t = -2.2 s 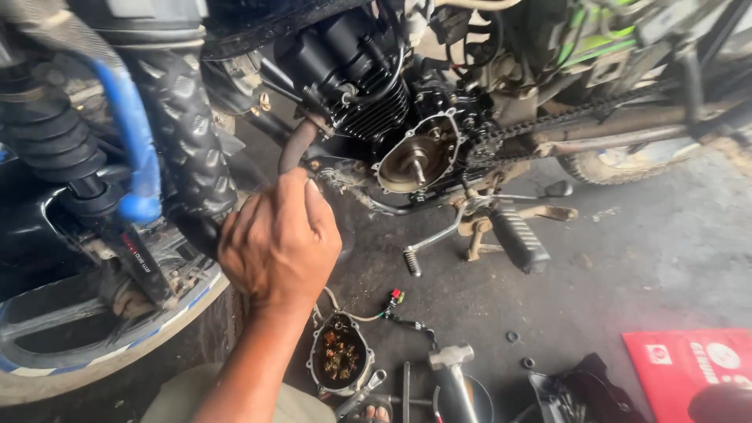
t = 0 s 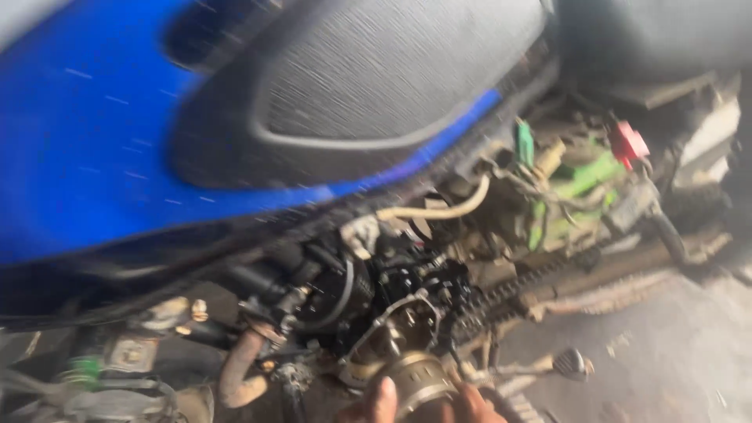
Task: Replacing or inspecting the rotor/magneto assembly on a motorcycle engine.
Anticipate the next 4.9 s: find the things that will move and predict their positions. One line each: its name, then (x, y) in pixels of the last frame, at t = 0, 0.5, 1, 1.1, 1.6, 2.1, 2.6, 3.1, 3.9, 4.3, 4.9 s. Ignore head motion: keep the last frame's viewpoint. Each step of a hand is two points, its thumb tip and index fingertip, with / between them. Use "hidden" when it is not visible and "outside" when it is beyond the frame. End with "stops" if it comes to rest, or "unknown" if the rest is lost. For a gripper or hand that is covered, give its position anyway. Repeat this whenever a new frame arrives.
right hand: (446, 400)/(457, 379) (441, 395)/(452, 368) (438, 400)/(449, 370) (438, 400)/(449, 370) (440, 395)/(451, 367) stops

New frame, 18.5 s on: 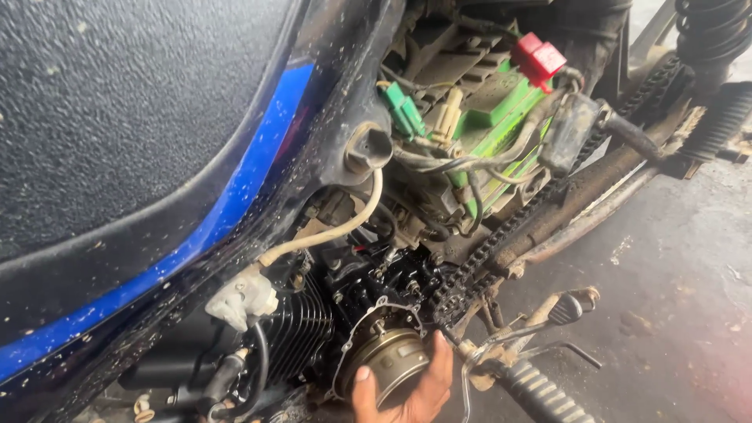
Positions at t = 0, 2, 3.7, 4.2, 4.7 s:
round metal flywheel rotor: (389, 368) (383, 343) (389, 363) (374, 379) (374, 364)
right hand: (364, 371)/(442, 338) (359, 352)/(422, 317) (375, 360)/(418, 335) (424, 389)/(432, 356) (407, 376)/(409, 346)

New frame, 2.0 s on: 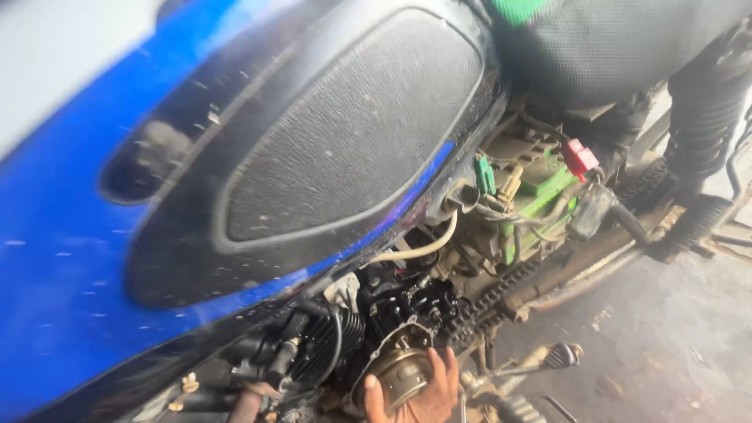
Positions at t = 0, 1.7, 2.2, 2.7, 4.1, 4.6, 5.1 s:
round metal flywheel rotor: (398, 377) (396, 400) (380, 413) (382, 398) (390, 407) stops
right hand: (375, 382)/(437, 359) (383, 395)/(426, 377) outside/(437, 399) (414, 414)/(418, 385) (417, 408)/(428, 388) (421, 407)/(437, 397) (419, 402)/(432, 381)

